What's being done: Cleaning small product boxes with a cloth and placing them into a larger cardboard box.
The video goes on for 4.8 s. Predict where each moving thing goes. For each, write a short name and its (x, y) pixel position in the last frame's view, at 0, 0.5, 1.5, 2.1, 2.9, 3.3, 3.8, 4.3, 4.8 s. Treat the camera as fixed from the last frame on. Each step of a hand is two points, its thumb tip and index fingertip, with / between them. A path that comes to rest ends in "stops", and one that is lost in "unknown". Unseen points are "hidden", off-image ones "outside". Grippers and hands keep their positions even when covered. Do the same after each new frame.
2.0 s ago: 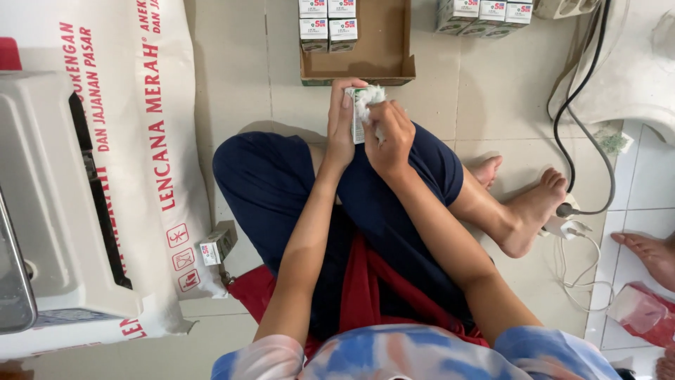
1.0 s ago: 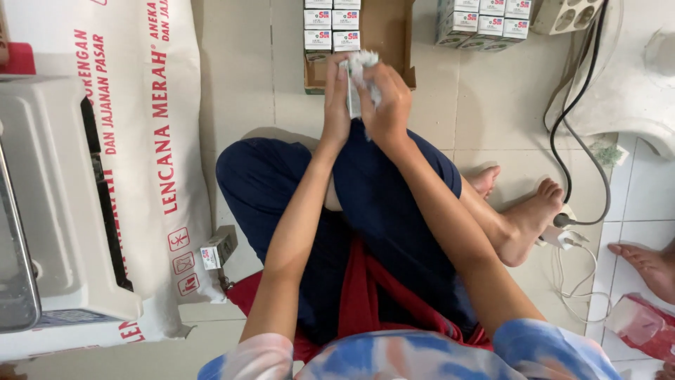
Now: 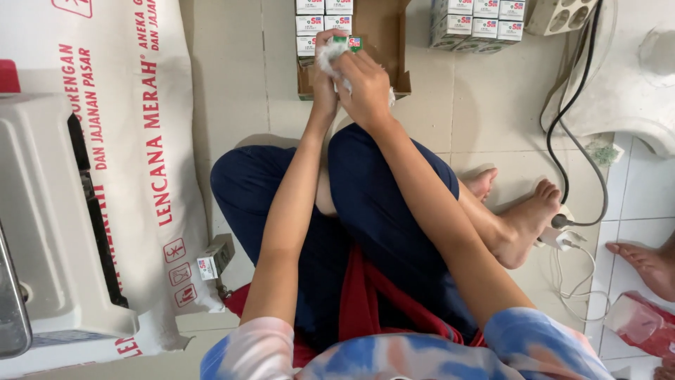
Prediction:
small green and white product box: (349, 57) (343, 68) (357, 2) (355, 2) (354, 54) (360, 100) (364, 111) (368, 95) (365, 100)
fluffy white cloth: (334, 57) (343, 50) hidden hidden (364, 26) (356, 87) (368, 84) (356, 87) (365, 74)
left hand: (341, 52)/(343, 39) (329, 46)/(343, 39) outside outside (332, 31)/(351, 16) (352, 86)/(359, 68) (344, 91)/(362, 77) (360, 81)/(364, 61) (351, 73)/(365, 57)

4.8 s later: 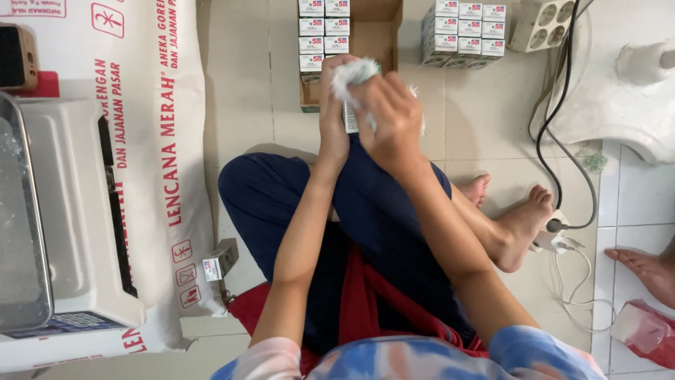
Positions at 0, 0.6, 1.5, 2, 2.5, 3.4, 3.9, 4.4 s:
small green and white product box: (355, 102) (355, 87) (355, 92) (353, 78) (347, 89) (346, 90) (352, 76) (354, 72)
fluffy white cloth: (354, 78) (362, 53) (362, 63) (335, 87) (341, 68) (342, 71) (328, 89) (338, 78)
left hand: (343, 79)/(355, 66) (342, 64)/(354, 47) (339, 71)/(352, 58) (347, 71)/(348, 58) (338, 70)/(347, 55) (338, 72)/(347, 55) (349, 72)/(349, 55) (346, 69)/(349, 54)
right hand: (360, 91)/(355, 97) (364, 70)/(363, 82) (363, 82)/(360, 88) (347, 93)/(338, 97) (347, 86)/(341, 88) (342, 87)/(339, 92) (341, 94)/(335, 102) (342, 91)/(340, 94)

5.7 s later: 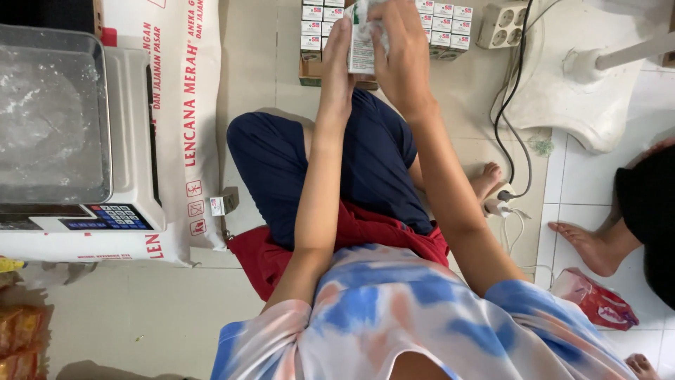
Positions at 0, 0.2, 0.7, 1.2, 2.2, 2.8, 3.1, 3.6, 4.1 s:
small green and white product box: (364, 40) (359, 39) (362, 57) (357, 62) (361, 93) (361, 89) (368, 90) stops
fluffy white cloth: (374, 19) (350, 54) (368, 28) (345, 51) (360, 82) (348, 105) (351, 102) (367, 104) (358, 82)
left hand: (343, 31)/(343, 13) (337, 38)/(345, 25) (345, 50)/(358, 34) (344, 62)/(348, 42) (344, 87)/(347, 62) (347, 97)/(357, 75) (349, 94)/(357, 70) (342, 86)/(348, 65) (348, 81)/(355, 60)
right hand: (376, 31)/(368, 32) (365, 61)/(354, 65) (373, 47)/(365, 50) (361, 66)/(351, 70) (361, 94)/(355, 102) (351, 114)/(350, 126) (362, 108)/(355, 120) (371, 114)/(365, 122) (363, 97)/(358, 104)

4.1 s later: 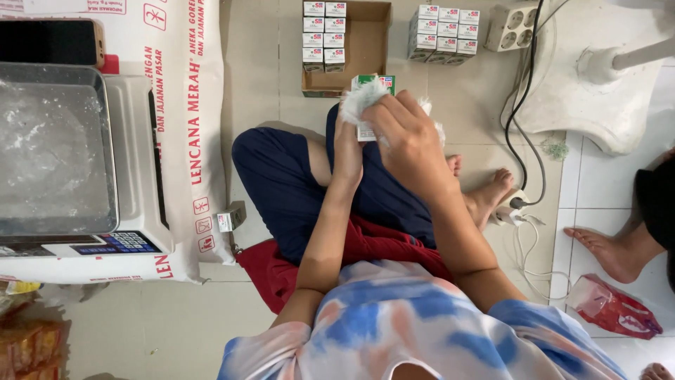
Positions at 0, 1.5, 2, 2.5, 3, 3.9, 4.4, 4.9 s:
small green and white product box: (372, 106) (371, 106) (362, 108) (362, 116) (366, 118) (371, 110) (367, 115) (359, 116)
fluffy white cloth: (364, 103) (353, 121) (348, 132) (364, 121) (357, 116) (346, 133) (341, 149) (351, 141)
left hand: (353, 98)/(360, 76) (352, 102)/(358, 77) (345, 103)/(356, 82) (336, 103)/(349, 80) (339, 106)/(353, 83) (350, 107)/(357, 86) (344, 107)/(353, 88) (338, 107)/(349, 87)
right hand: (369, 119)/(364, 126) (359, 130)/(361, 141) (350, 146)/(357, 154) (362, 141)/(367, 147) (361, 132)/(363, 140) (349, 145)/(355, 157) (346, 157)/(353, 165) (356, 152)/(361, 158)

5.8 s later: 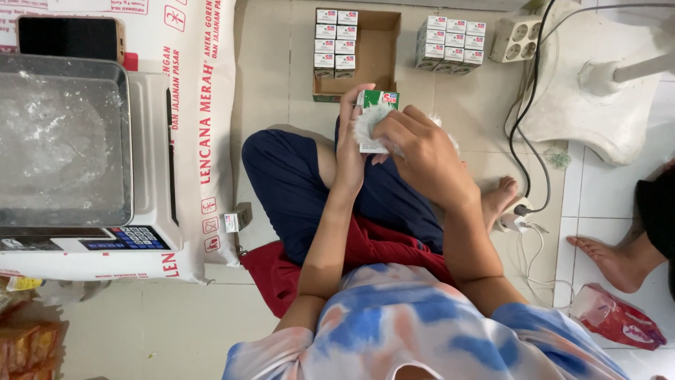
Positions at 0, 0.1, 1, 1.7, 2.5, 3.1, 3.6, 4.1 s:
fluffy white cloth: (372, 125) (364, 127) (358, 141) (362, 119) (376, 114) (373, 139) (381, 112) (365, 117)
right hand: (375, 145)/(382, 145) (367, 151)/(373, 149) (364, 148)/(368, 156) (365, 133)/(368, 139) (379, 134)/(376, 137) (377, 148)/(379, 151) (385, 132)/(384, 134) (370, 134)/(371, 139)

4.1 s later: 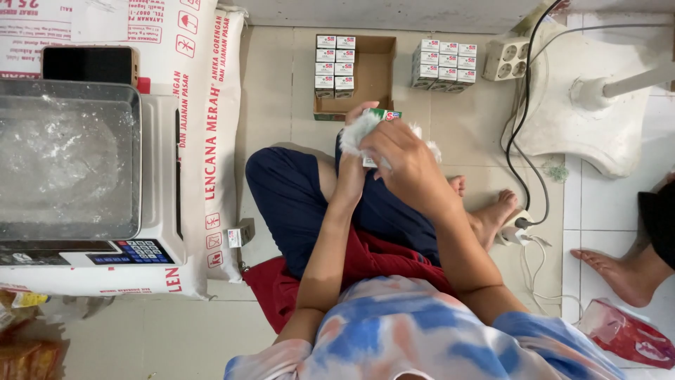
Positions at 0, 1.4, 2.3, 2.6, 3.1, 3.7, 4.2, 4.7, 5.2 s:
small green and white product box: (380, 133) (372, 138) (375, 145) (373, 138) (381, 149) (372, 136) (371, 143) (382, 133) (375, 135)
fluffy white cloth: (361, 133) (374, 135) (366, 127) (371, 140) (369, 123) (363, 142) (370, 123) (353, 139) (348, 176)
left hand: (359, 123)/(369, 103) (350, 125)/(361, 107) (355, 128)/(368, 108) (354, 126)/(365, 108) (366, 132)/(370, 110) (354, 129)/(361, 108) (350, 128)/(359, 108) (362, 137)/(364, 120) (352, 129)/(366, 108)
right hand: (366, 149)/(367, 153) (376, 152)/(376, 154) (371, 147)/(368, 150) (374, 154)/(370, 156) (378, 144)/(369, 140) (376, 157)/(368, 152) (380, 142)/(375, 134) (367, 155)/(360, 153) (365, 177)/(360, 182)

